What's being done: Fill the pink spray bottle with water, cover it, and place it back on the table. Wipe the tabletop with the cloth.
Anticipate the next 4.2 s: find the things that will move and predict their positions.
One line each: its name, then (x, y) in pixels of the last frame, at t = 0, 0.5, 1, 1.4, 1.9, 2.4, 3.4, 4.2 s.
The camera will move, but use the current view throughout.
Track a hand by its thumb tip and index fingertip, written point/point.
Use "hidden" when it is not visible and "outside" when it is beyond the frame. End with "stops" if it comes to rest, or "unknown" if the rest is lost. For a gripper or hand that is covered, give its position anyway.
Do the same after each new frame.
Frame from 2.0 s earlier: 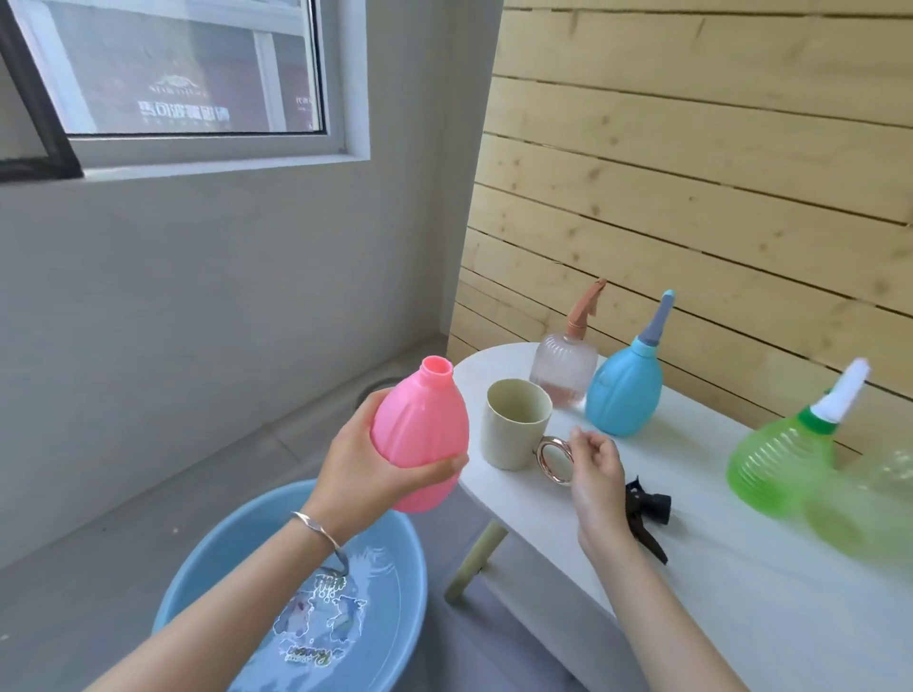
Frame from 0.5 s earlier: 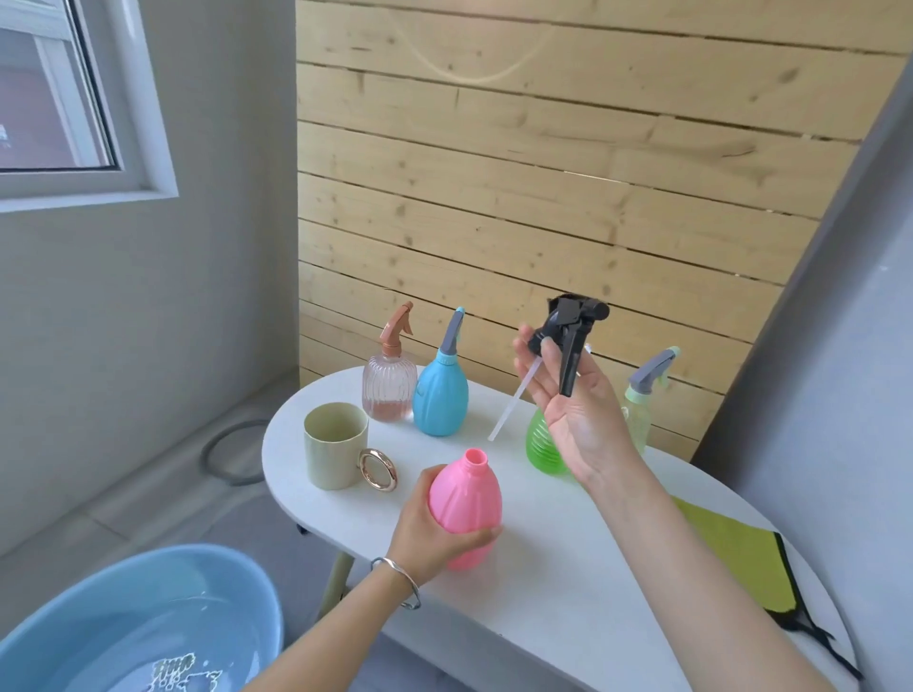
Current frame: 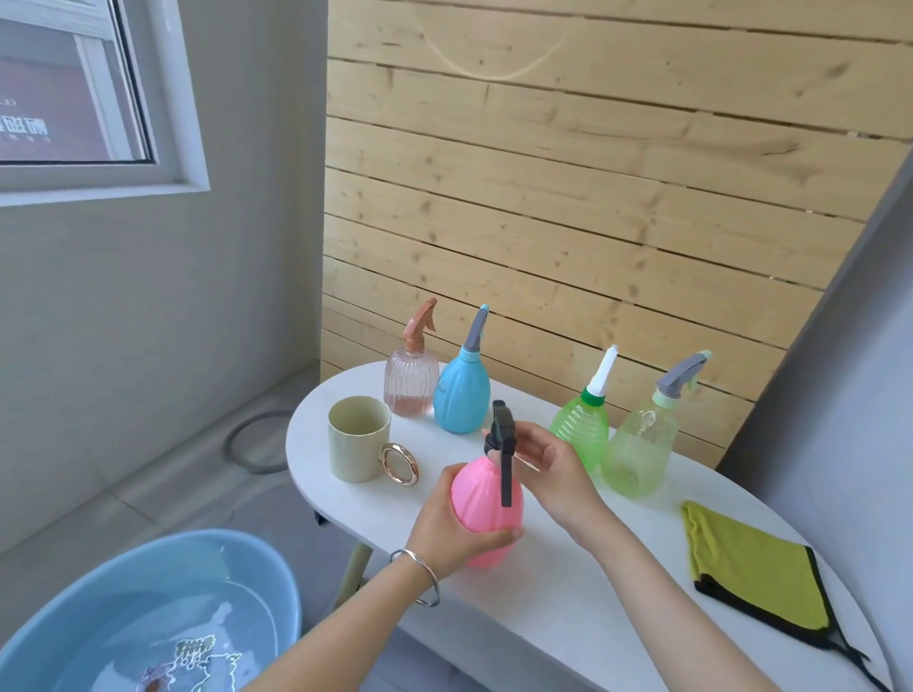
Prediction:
pink spray bottle: (486, 509) (487, 507) (486, 508) (489, 507) (490, 500) (492, 504) (516, 410) (511, 415)
black spray head: (502, 439) (504, 447) (485, 438) (501, 428) (509, 428) (514, 428) (540, 342) (529, 352)
left hand: (524, 533)/(480, 470) (523, 533)/(480, 470) (519, 530)/(486, 467) (523, 532)/(478, 469) (529, 538)/(479, 471) (523, 542)/(478, 471) (480, 438)/(470, 384) (523, 490)/(513, 440)
right hand: (490, 457)/(488, 432) (490, 467)/(487, 449) (469, 464)/(496, 441) (506, 476)/(510, 450) (486, 460)/(487, 444) (490, 460)/(490, 447) (522, 359)/(521, 356) (582, 440)/(570, 423)

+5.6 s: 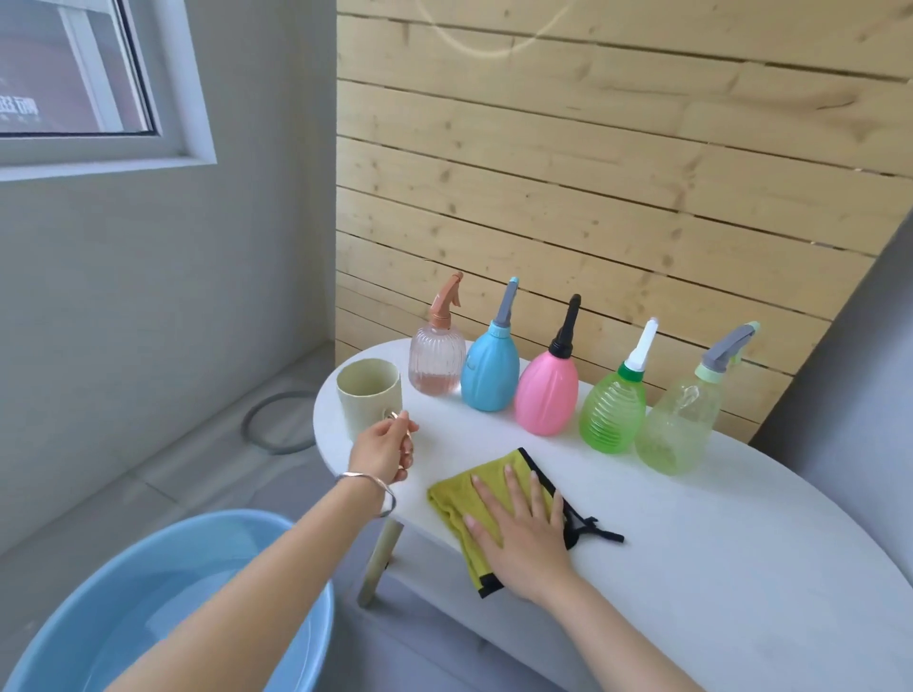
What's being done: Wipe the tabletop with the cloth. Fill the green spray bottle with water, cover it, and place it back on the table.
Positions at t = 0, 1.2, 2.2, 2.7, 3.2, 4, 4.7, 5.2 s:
yellow-green cloth with black trim: (496, 514) (471, 476) (756, 565) (855, 577) stops
green ribbed spray bottle: (612, 411) (612, 411) (612, 411) (612, 411) (607, 417) (607, 443) (567, 431) (551, 445)
white spray head with green collar: (641, 350) (641, 350) (641, 350) (641, 350) (637, 349) (680, 345) (673, 299) (634, 298)
left hand: (406, 413)/(417, 431) (409, 422)/(420, 440) (591, 474)/(574, 485) (606, 468)/(595, 490) (578, 425)/(567, 443) (648, 467)/(596, 402) (547, 403)/(560, 414) (579, 413)/(543, 368)
right hand: (474, 517)/(475, 467) (453, 478)/(464, 437) (704, 538)/(736, 516) (778, 517)/(809, 499) (621, 368)/(647, 361) (637, 365)/(627, 355) (645, 308)/(602, 319) (587, 314)/(570, 326)

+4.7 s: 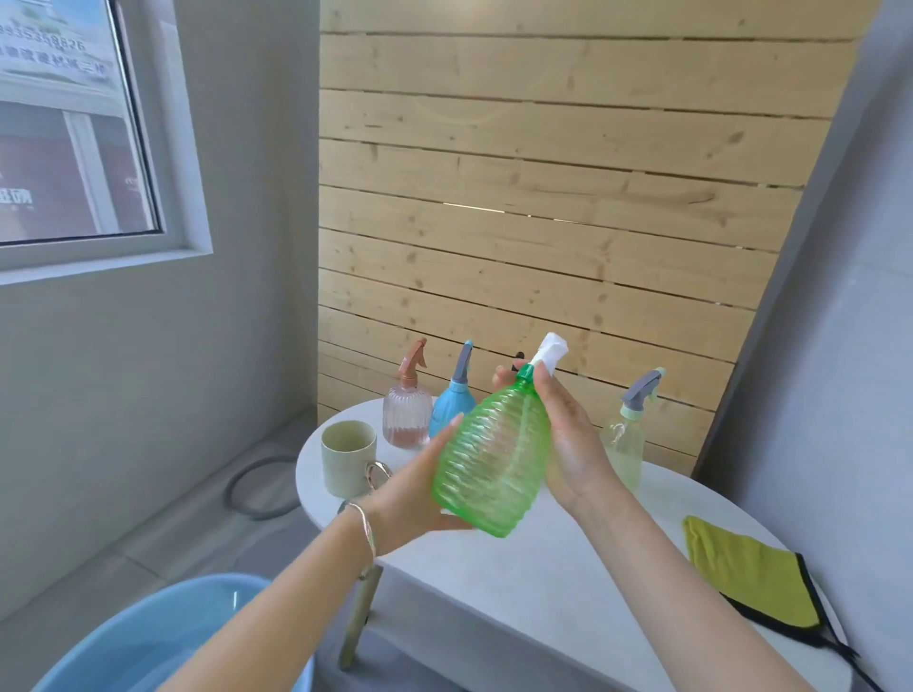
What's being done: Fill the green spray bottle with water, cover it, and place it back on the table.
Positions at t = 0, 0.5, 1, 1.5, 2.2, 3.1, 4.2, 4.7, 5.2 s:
cream mug with gold ring handle: (349, 458) (349, 458) (349, 458) (349, 458) (349, 458) (156, 590) outside outside (177, 664)
green ribbed spray bottle: (494, 458) (478, 467) (437, 544) (408, 542) (364, 545) outside outside outside outside
white spray head with green collar: (546, 355) (523, 355) (574, 323) (477, 498) (465, 520) hidden hidden hidden hidden
left hand: (478, 437)/(494, 447) (483, 437)/(471, 410) (471, 547)/(438, 493) (441, 544)/(410, 492) (392, 552)/(370, 509) (70, 689)/(50, 663) outside outside outside
right hand: (529, 362)/(506, 371) (495, 368)/(485, 377) (554, 334)/(556, 334) (477, 516)/(485, 495) (434, 463)/(437, 460) (195, 547)/(207, 577) outside outside (203, 612)/(239, 646)

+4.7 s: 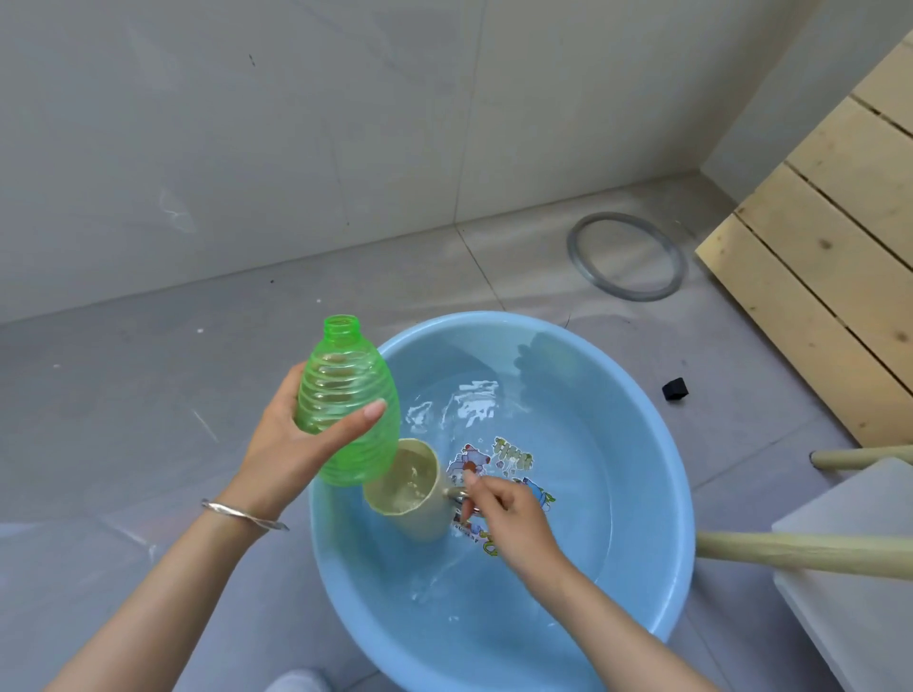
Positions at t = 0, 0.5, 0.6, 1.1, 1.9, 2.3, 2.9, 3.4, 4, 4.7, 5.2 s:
cream mug with gold ring handle: (411, 488) (551, 446) (561, 446) (566, 454) (565, 449) (571, 444) (575, 438) (577, 432) (577, 428) (572, 410) (559, 419)
green ribbed spray bottle: (347, 404) (415, 440) (428, 446) (449, 464) (452, 469) (453, 474) stops
left hand: (381, 417)/(358, 367) (454, 484)/(424, 399) (464, 499)/(435, 410) (479, 517)/(457, 417) (475, 519)/(448, 428) (478, 524)/(449, 434) stops
right hand: (466, 471)/(468, 517) (629, 421)/(643, 497) (642, 419)/(656, 491) (638, 416)/(700, 475) (615, 411)/(649, 474) (624, 406)/(665, 476) (624, 406)/(666, 471) (624, 399)/(674, 469) (611, 398)/(660, 477) (591, 414)/(637, 490) (604, 405)/(632, 474)

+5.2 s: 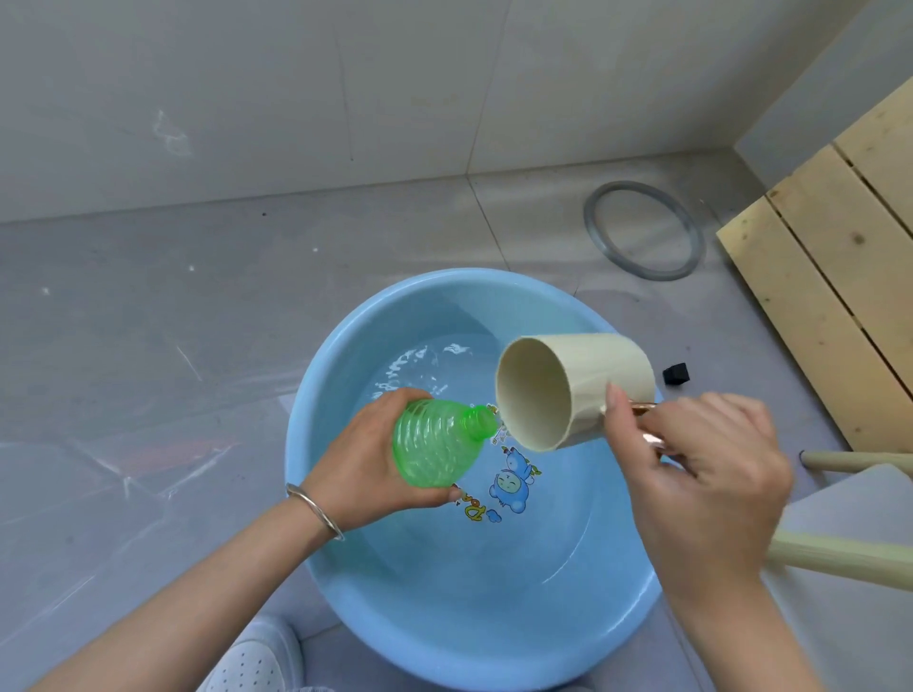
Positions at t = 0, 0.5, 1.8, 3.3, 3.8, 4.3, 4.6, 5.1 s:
cream mug with gold ring handle: (573, 390) (556, 422) (456, 503) (550, 463) (567, 455) (573, 442) (571, 438) (583, 430)
green ribbed spray bottle: (438, 442) (395, 417) (378, 396) (425, 464) stops
left hand: (466, 494)/(438, 403) (433, 475)/(402, 385) (432, 454)/(387, 365) (448, 517)/(425, 419) stops
right hand: (619, 381)/(639, 457) (559, 430)/(568, 461) (524, 487)/(536, 545) (602, 446)/(659, 520) (625, 449)/(654, 511) (622, 441)/(649, 502) (619, 442)/(647, 495) (619, 431)/(657, 497)

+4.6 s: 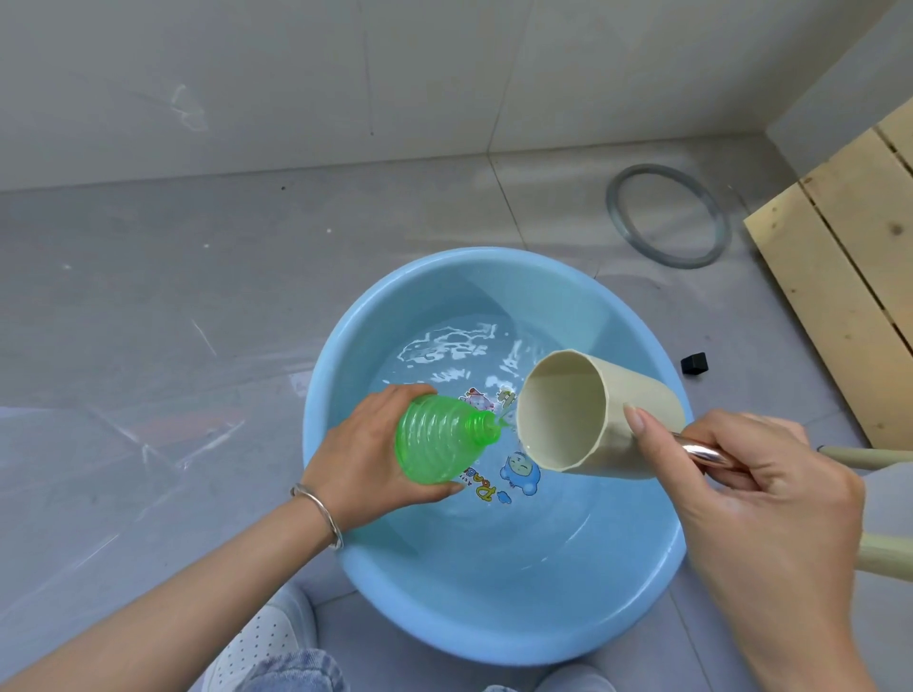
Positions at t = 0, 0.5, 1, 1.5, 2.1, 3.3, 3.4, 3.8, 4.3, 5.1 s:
cream mug with gold ring handle: (596, 415) (609, 407) (608, 401) (615, 382) (587, 399) (468, 452) (482, 443) (567, 416) (564, 439) (568, 429)
green ribbed spray bottle: (442, 438) (441, 437) (441, 436) (441, 437) (439, 438) (403, 387) (404, 389) (434, 428) stops
left hand: (465, 489)/(441, 395) (465, 487)/(440, 393) (464, 486)/(439, 394) (465, 485)/(438, 393) (466, 488)/(442, 395) (448, 439)/(412, 353) (449, 439)/(414, 353) (467, 479)/(436, 383) stops
right hand: (646, 419)/(672, 475) (648, 408)/(682, 477) (622, 408)/(658, 477) (608, 413)/(657, 491) (670, 388)/(676, 462) (510, 447)/(515, 487) (536, 451)/(543, 492) (647, 414)/(654, 476) (644, 424)/(678, 491) (630, 417)/(654, 477)

